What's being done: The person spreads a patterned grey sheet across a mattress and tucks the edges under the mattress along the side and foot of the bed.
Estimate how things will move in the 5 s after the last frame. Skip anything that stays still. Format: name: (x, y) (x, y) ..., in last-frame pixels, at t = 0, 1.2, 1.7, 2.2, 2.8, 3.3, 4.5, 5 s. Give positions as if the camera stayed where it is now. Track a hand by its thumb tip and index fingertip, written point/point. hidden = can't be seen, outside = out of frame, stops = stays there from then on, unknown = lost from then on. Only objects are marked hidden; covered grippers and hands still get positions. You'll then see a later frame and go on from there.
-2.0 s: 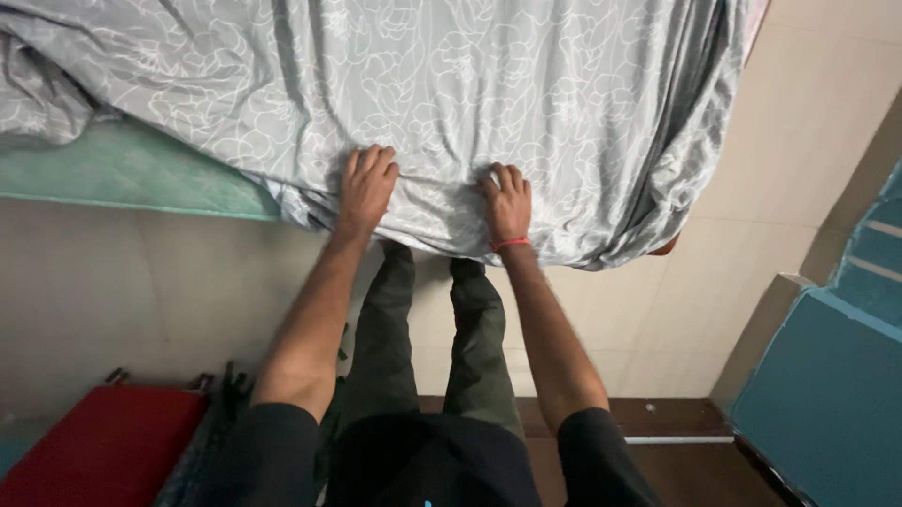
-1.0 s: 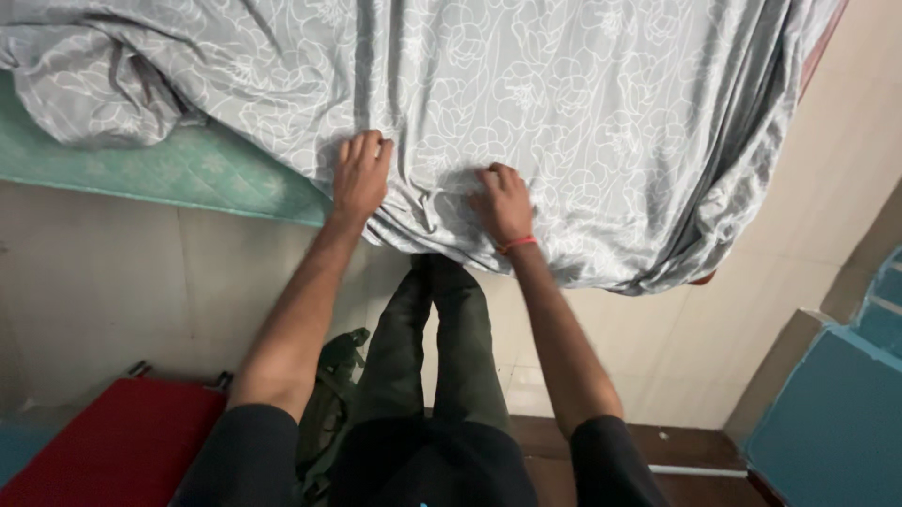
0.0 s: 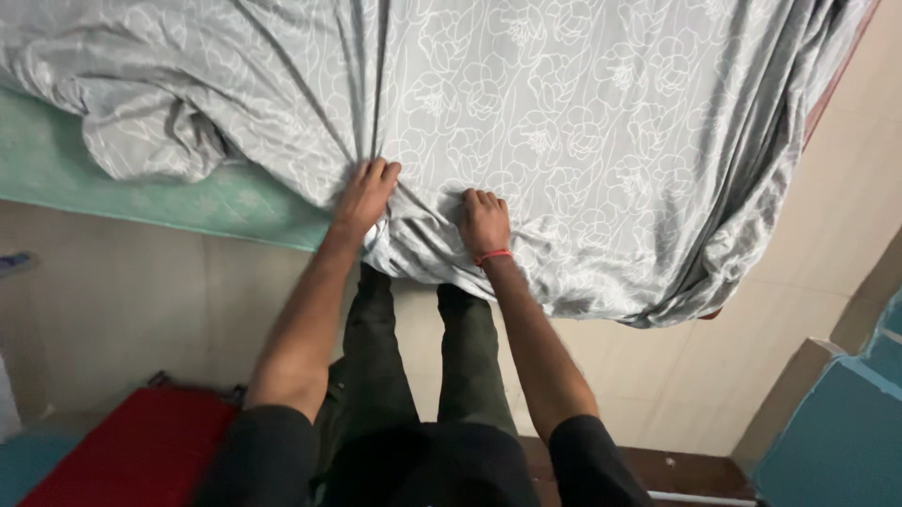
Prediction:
grey floral-patterned bed sheet: (486, 120) (414, 108) (409, 97) (412, 79) (364, 27) (324, 15) (323, 32) (271, 21)
left hand: (396, 182)/(397, 170) (312, 149)/(317, 148) (295, 144)/(298, 133) (296, 134)/(296, 131) (294, 114)/(295, 109) (265, 116)/(261, 103) (194, 149)/(192, 153) (144, 127)/(136, 102)
right hand: (467, 213)/(465, 200) (427, 197)/(423, 190) (389, 179)/(387, 158) (381, 165)/(378, 157) (386, 149)/(388, 149) (330, 152)/(334, 138) (269, 176)/(270, 160) (207, 158)/(214, 136)

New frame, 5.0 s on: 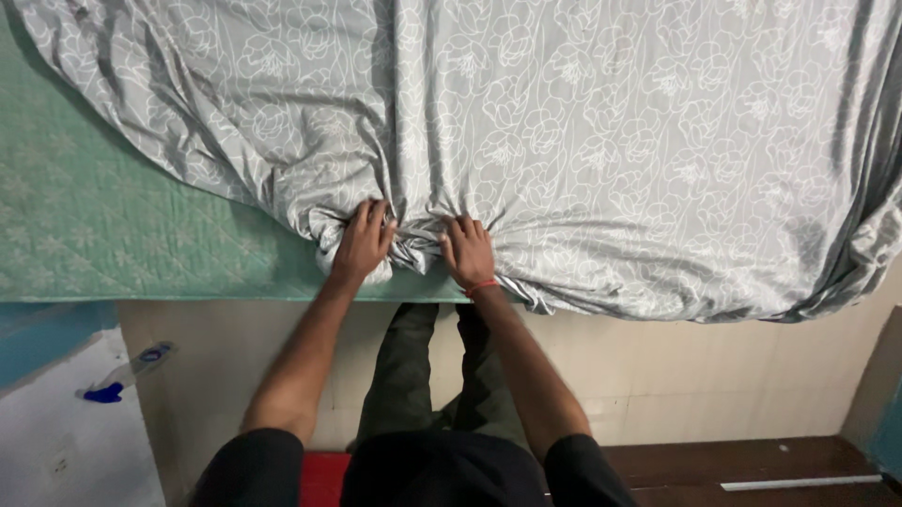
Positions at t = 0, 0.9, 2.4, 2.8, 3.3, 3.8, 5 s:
grey floral-patterned bed sheet: (500, 120) (496, 119) (489, 115) (493, 116) (496, 105) (474, 111) (437, 113)
left hand: (392, 222)/(385, 203) (364, 202)/(365, 200) (332, 186)/(333, 183) (320, 193)/(320, 190) (311, 189)/(304, 178) (302, 185)/(299, 180) (281, 196)/(282, 191)
right hand: (443, 239)/(446, 219) (438, 220)/(435, 217) (445, 217)/(440, 208) (442, 220)/(438, 209) (426, 212)/(421, 197) (419, 209)/(415, 204) (382, 228)/(387, 212)

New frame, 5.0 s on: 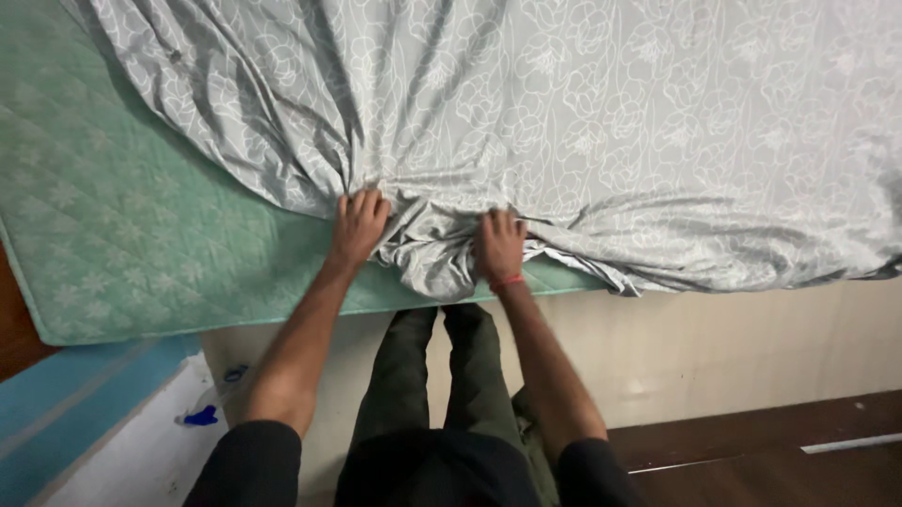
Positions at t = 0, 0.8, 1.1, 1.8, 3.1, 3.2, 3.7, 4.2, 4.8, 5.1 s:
grey floral-patterned bed sheet: (528, 110) (545, 127) (543, 136) (524, 154) (530, 179) (528, 181) (524, 186) (521, 185) (504, 184) (495, 177)
left hand: (379, 210)/(380, 205) (388, 230)/(389, 222) (394, 229)/(390, 222) (398, 260)/(412, 246) (435, 299)/(430, 287) (435, 303)/(428, 287) (406, 274)/(407, 264) (396, 266)/(401, 260) (360, 243)/(367, 230) (322, 221)/(322, 200)
right hand: (479, 230)/(484, 214) (463, 252)/(462, 245) (467, 250)/(467, 246) (459, 274)/(482, 262) (499, 309)/(502, 295) (498, 312)/(501, 298) (491, 298)/(490, 279) (499, 305)/(498, 294) (465, 296)/(462, 287) (369, 290)/(368, 261)

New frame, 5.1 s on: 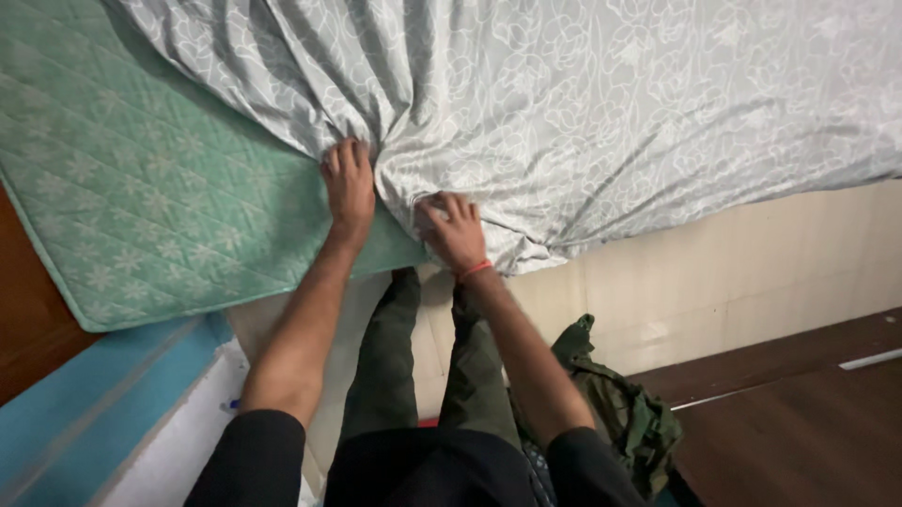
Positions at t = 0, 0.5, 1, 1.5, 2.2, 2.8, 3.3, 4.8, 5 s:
grey floral-patterned bed sheet: (550, 92) (536, 83) (540, 76) (536, 62) (479, 68) (461, 68) (465, 53) (449, 59) (445, 58)
left hand: (363, 168)/(362, 144) (355, 161)/(366, 150) (343, 161)/(338, 157) (318, 190)/(331, 168) (305, 152)/(311, 144) (298, 164)/(297, 157) (260, 158)/(264, 144) (243, 216)/(259, 202) (244, 212)/(253, 196)
right hand: (425, 233)/(422, 201) (430, 206)/(429, 202) (431, 197)/(432, 188) (380, 227)/(372, 210) (375, 199)/(372, 184) (366, 204)/(365, 190) (321, 204)/(314, 189) (317, 230)/(313, 216) (307, 235)/(303, 223)

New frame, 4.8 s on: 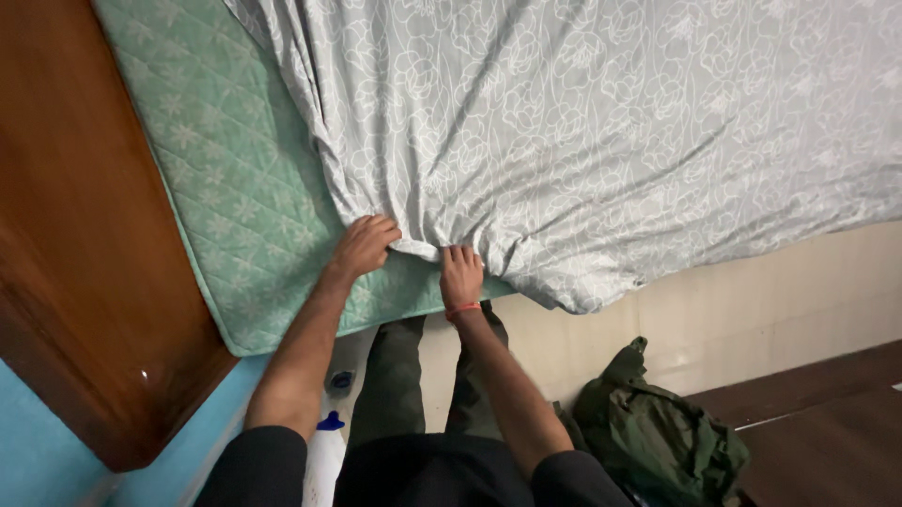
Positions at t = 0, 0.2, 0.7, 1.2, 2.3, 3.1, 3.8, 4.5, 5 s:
grey floral-patterned bed sheet: (578, 115) (577, 115) (573, 119) (565, 125) (563, 126) (562, 113) (573, 102) (563, 116) (561, 113)
left hand: (381, 250)/(397, 237) (383, 246)/(392, 232) (391, 216)/(381, 208) (371, 189)/(375, 182) (358, 157)/(369, 133) (364, 139)/(370, 129) (358, 131)/(365, 121) (356, 121)/(357, 126) (352, 123)/(353, 124)
right hand: (448, 262)/(444, 249) (441, 266)/(438, 255) (424, 255)/(428, 236) (437, 214)/(437, 202) (438, 188)/(440, 175) (447, 163)/(448, 163) (441, 167)/(441, 162) (442, 156)/(440, 156) (441, 158)/(438, 153)

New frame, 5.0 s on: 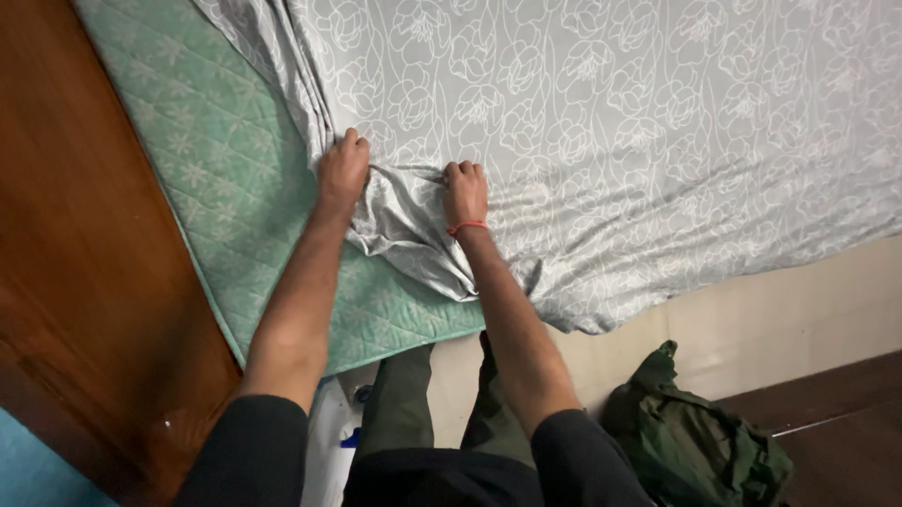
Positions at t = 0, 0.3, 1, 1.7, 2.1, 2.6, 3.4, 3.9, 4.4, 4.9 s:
grey floral-patterned bed sheet: (575, 127) (585, 115) outside stops
left hand: (357, 151)/(359, 152) (354, 154)/(356, 146) (385, 171)/(374, 139) (368, 202)/(348, 160) (392, 194)/(372, 142) (609, 271)/(609, 231) (441, 383)/(418, 361) (228, 373)/(170, 350) (111, 386)/(34, 368) (73, 307)/outside
right hand: (450, 181)/(447, 177) (457, 182)/(457, 166) (537, 210)/(561, 178) (614, 262)/(650, 230) (698, 274)/(746, 237) outside (745, 369)/(775, 330) (561, 347)/(584, 303) (440, 337)/(452, 293) (372, 234)/(370, 176)

